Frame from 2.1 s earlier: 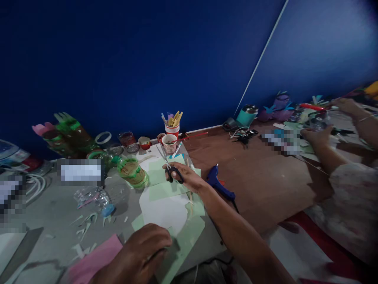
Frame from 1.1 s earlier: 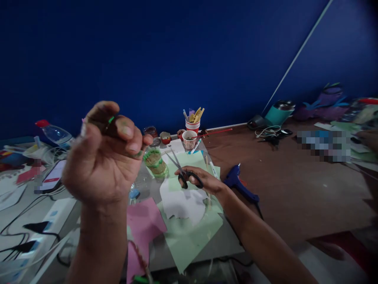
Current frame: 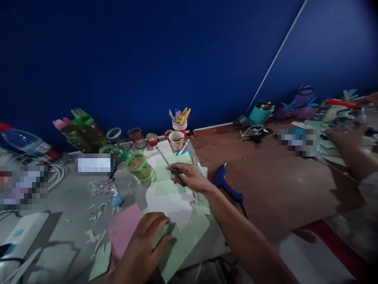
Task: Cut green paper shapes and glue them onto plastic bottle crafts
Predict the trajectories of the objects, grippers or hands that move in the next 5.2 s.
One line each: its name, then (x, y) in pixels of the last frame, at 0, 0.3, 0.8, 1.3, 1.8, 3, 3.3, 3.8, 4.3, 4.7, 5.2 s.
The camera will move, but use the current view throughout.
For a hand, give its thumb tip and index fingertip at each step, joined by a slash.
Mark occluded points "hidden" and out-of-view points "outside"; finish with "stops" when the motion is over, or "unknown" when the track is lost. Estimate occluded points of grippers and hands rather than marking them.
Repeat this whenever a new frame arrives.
black-handled scissors: (171, 168) (170, 167) (174, 162) (171, 168) (168, 173) (170, 169) (169, 171) (170, 171) (168, 172) (167, 173) (196, 224)
right hand: (169, 178)/(166, 171) (168, 178)/(165, 171) (171, 168)/(169, 163) unknown

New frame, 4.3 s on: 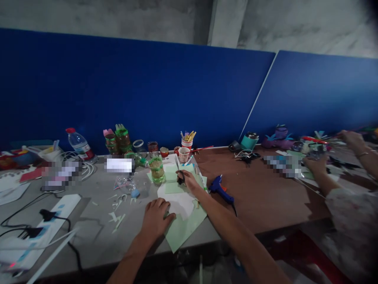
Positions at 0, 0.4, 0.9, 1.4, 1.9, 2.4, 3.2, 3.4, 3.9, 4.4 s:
black-handled scissors: (179, 172) (181, 169) (199, 202) (196, 225) (189, 188) (151, 158) (148, 156) (147, 149) (144, 146) (156, 147)
white paper sheet with cut edges: (178, 203) (178, 203) (178, 203) (172, 198) (173, 200) (174, 198) (173, 198) (173, 198) (171, 195) (172, 195)
green cut-bottle cup: (157, 170) (157, 170) (157, 170) (157, 170) (157, 170) (153, 171) (154, 162) (154, 158) (151, 155) (153, 154)
left hand: (172, 213)/(170, 207) (172, 208)/(170, 207) (165, 207)/(172, 204) (158, 205)/(164, 201) (160, 205)/(166, 202) (162, 204)/(167, 203) (162, 205)/(167, 204) (161, 205)/(167, 204) (161, 206)/(167, 205) (162, 204)/(165, 203)
right hand: (178, 173)/(177, 175) (181, 168)/(177, 171) (204, 203)/(194, 203) (207, 224)/(193, 228) (191, 192)/(182, 187) (156, 167)/(152, 157) (155, 158)/(149, 155) (155, 152)/(150, 148) (151, 149)/(147, 145) (156, 156)/(155, 146)

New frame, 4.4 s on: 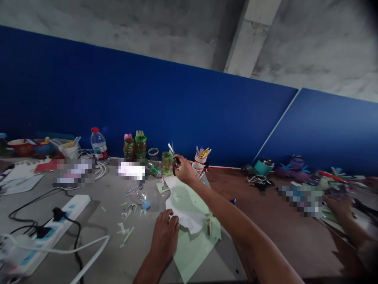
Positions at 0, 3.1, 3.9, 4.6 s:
black-handled scissors: (175, 159) (177, 244) (177, 231) (178, 229)
white paper sheet with cut edges: (185, 212) (185, 221) (189, 222) (191, 222)
left hand: (174, 221)/(178, 220) (169, 217)/(165, 205) (173, 219)/(166, 204) (168, 215)/(166, 210)
right hand: (174, 167)/(174, 157) (180, 245)/(172, 247) (175, 234)/(173, 241) (175, 232)/(172, 238)

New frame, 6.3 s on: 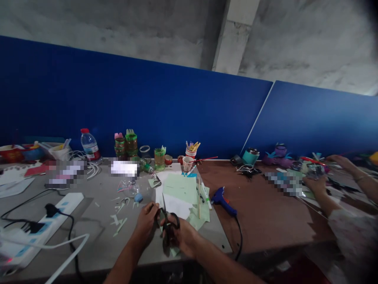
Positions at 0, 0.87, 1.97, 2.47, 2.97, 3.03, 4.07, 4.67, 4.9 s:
black-handled scissors: (166, 219) (174, 212) (177, 209) (180, 196) (175, 205) (174, 205) (170, 197) stops
white paper sheet with cut edges: (175, 206) (167, 203) (165, 203) (167, 203) (162, 202) (162, 202) (170, 207) stops
left hand: (160, 204)/(159, 213) (157, 202)/(158, 203) (155, 203)/(152, 206) (157, 202)/(155, 204) (155, 201)/(153, 206) (155, 201)/(154, 208) (159, 202)/(158, 208) stops
right hand: (167, 212)/(163, 224) (172, 214)/(173, 221) (179, 206)/(173, 217) (183, 193)/(177, 206) (181, 202)/(175, 214) (180, 202)/(175, 214) (175, 192)/(172, 202) (172, 193)/(170, 203) (172, 195)/(172, 203)

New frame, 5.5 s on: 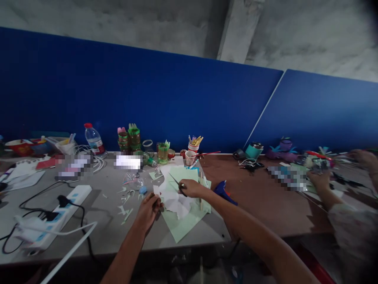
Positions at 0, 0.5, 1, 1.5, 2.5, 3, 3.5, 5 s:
black-handled scissors: (179, 185) (176, 194) (174, 188) (175, 186) (187, 179) stops
white marker with green tip: hidden (207, 188) (207, 188) (207, 188) (207, 188) (208, 180) (208, 172) (206, 172)
small white paper piece: (157, 190) (156, 191) hidden hidden (176, 179) (182, 184) stops
left hand: (160, 194)/(158, 198) (160, 194)/(157, 198) (162, 194)/(158, 194) (162, 194)/(158, 194) (177, 179)/(174, 177) (178, 184)/(179, 182) stops
right hand: (178, 193)/(179, 189) (178, 200)/(178, 193) (177, 196)/(177, 191) (175, 192)/(178, 189) (187, 185)/(187, 184) (203, 178)/(204, 176) (209, 177)/(208, 171) (206, 166)/(199, 171)

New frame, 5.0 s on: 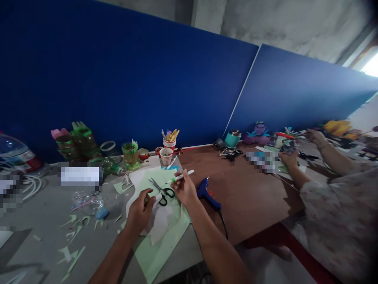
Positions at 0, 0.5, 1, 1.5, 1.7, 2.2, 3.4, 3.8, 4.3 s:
white marker with green tip: (182, 176) (168, 186) (168, 188) (170, 187) (172, 185) (172, 184) (168, 190) (166, 191) (165, 192)
left hand: (153, 197)/(153, 191) (156, 205)/(155, 200) (157, 204)/(156, 202) (149, 202)/(154, 200) (153, 208)/(158, 202) (152, 206)/(155, 204) (147, 209)/(151, 203) stops
right hand: (182, 169)/(175, 175) (161, 189)/(158, 188) (161, 188)/(158, 186) (162, 187)/(159, 186) (163, 184)/(161, 184) (163, 184)/(161, 185) (159, 193)/(159, 197) (158, 194)/(157, 199) (156, 195)/(156, 200)

